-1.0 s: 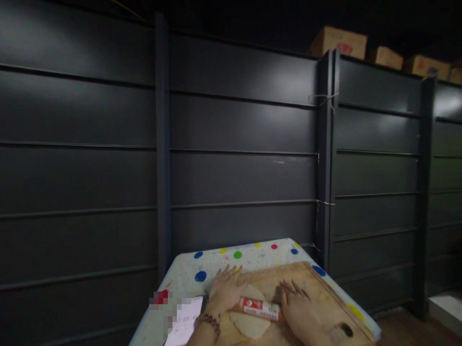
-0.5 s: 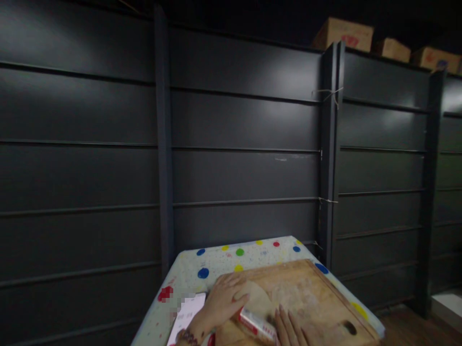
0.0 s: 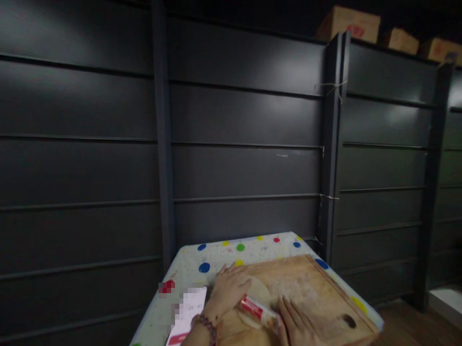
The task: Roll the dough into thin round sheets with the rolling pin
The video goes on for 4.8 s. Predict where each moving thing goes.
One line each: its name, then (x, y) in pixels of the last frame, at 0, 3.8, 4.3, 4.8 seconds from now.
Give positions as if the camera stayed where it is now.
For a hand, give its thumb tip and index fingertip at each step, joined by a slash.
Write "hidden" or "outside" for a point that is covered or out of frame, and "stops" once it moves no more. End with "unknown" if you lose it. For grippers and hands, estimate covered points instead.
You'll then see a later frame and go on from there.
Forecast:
wooden rolling pin with red label: (258, 312) (270, 302) (273, 311) (266, 294)

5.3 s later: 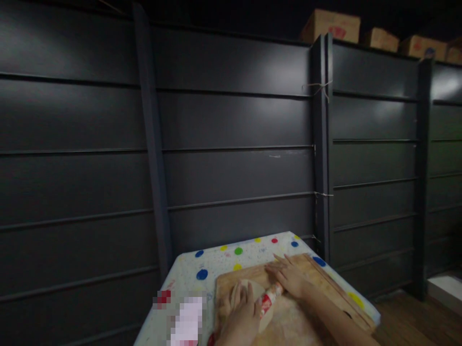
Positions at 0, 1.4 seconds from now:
wooden rolling pin with red label: (267, 301) (259, 291)
left hand: (254, 305)/(255, 290) (246, 282)/(255, 272)
right hand: (278, 272)/(268, 271) (273, 264)/(267, 263)

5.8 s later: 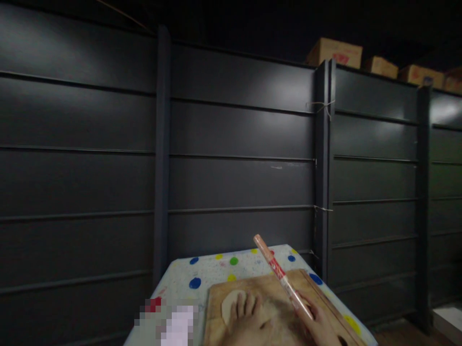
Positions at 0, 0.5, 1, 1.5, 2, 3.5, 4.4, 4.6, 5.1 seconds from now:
wooden rolling pin with red label: (286, 284) (285, 285) (267, 293) (251, 315) (251, 316) (250, 319) (251, 304) (251, 303) (251, 310)
flat round dough sheet: (239, 307) (248, 316) (246, 329) stops
left hand: (269, 324)/(261, 298) outside/(247, 297) (235, 294)/(219, 276) (241, 294)/(235, 278) (240, 297)/(233, 279) (224, 302)/(230, 295) (232, 271)/(225, 265) (233, 279)/(227, 267) (234, 295)/(236, 289)
right hand: (297, 305)/(294, 296) (296, 305)/(293, 296) (286, 318)/(279, 301) (276, 310)/(269, 307) (279, 295)/(269, 283) (280, 308)/(270, 298) (272, 277)/(274, 270) (272, 278)/(275, 271) (271, 288)/(269, 281)

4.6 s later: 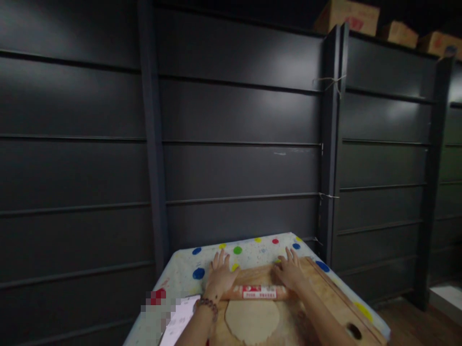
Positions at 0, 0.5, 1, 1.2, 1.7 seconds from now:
wooden rolling pin with red label: (256, 292) (257, 300) (257, 306) (257, 309) (258, 328)
left hand: (237, 269)/(230, 257) (238, 286)/(241, 279) (238, 291)/(242, 283) (234, 296)/(240, 285) (229, 315)/(236, 297)
right hand: (277, 267)/(279, 260) (277, 278)/(275, 270) (282, 290)/(274, 282) (283, 294)/(274, 283) (292, 320)/(277, 301)

